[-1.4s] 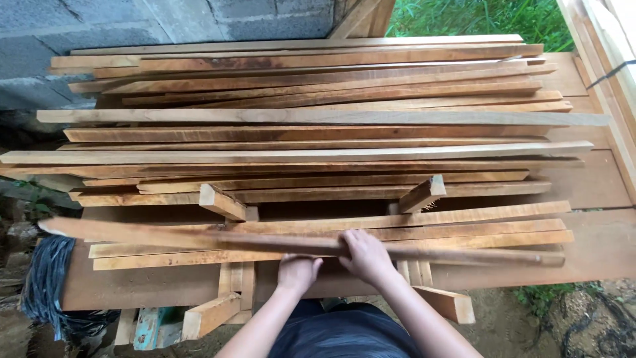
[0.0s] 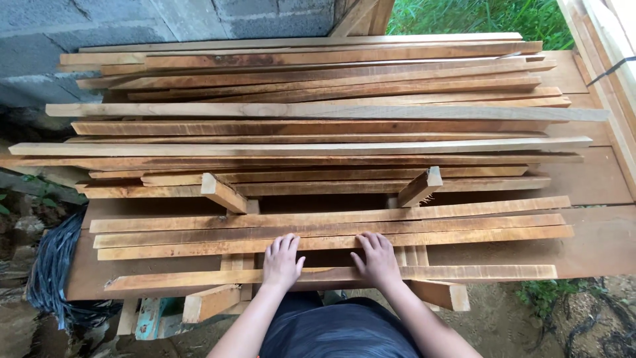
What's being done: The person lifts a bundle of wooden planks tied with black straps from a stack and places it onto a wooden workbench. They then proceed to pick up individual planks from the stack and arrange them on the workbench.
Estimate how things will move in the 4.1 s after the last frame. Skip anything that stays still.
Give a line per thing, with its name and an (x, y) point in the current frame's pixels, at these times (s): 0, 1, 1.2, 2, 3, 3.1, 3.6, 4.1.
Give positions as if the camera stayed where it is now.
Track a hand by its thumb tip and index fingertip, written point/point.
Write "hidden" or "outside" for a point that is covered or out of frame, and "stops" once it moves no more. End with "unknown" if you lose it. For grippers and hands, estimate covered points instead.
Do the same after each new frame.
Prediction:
long orange wooden plank: (336, 243) (336, 250) (331, 252) (336, 259) stops
left hand: (303, 259)/(298, 240) (309, 270)/(296, 244) (306, 268)/(296, 246) (307, 261)/(299, 246) (309, 287)/(296, 253) (309, 287)/(296, 251) (312, 275)/(287, 239) (313, 275)/(284, 234)
right hand: (353, 255)/(358, 237) (341, 258)/(352, 248) (340, 258)/(347, 244) (341, 248)/(348, 236) (328, 251)/(350, 242) (335, 247)/(351, 238) (331, 244)/(343, 233) (330, 247)/(347, 239)

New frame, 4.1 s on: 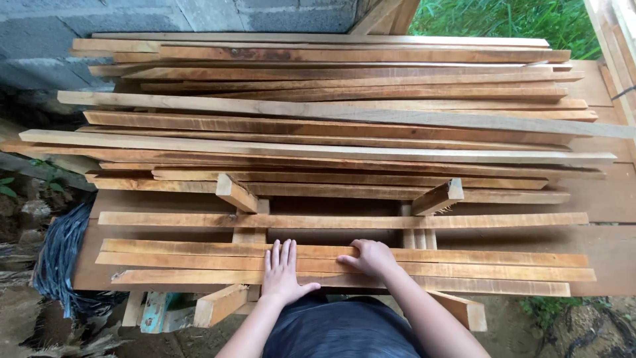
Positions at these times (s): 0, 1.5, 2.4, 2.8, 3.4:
right hand: (338, 259)/(356, 251) (341, 260)/(357, 247) (337, 258)/(355, 251) (333, 262)/(360, 257) (326, 263)/(355, 258)

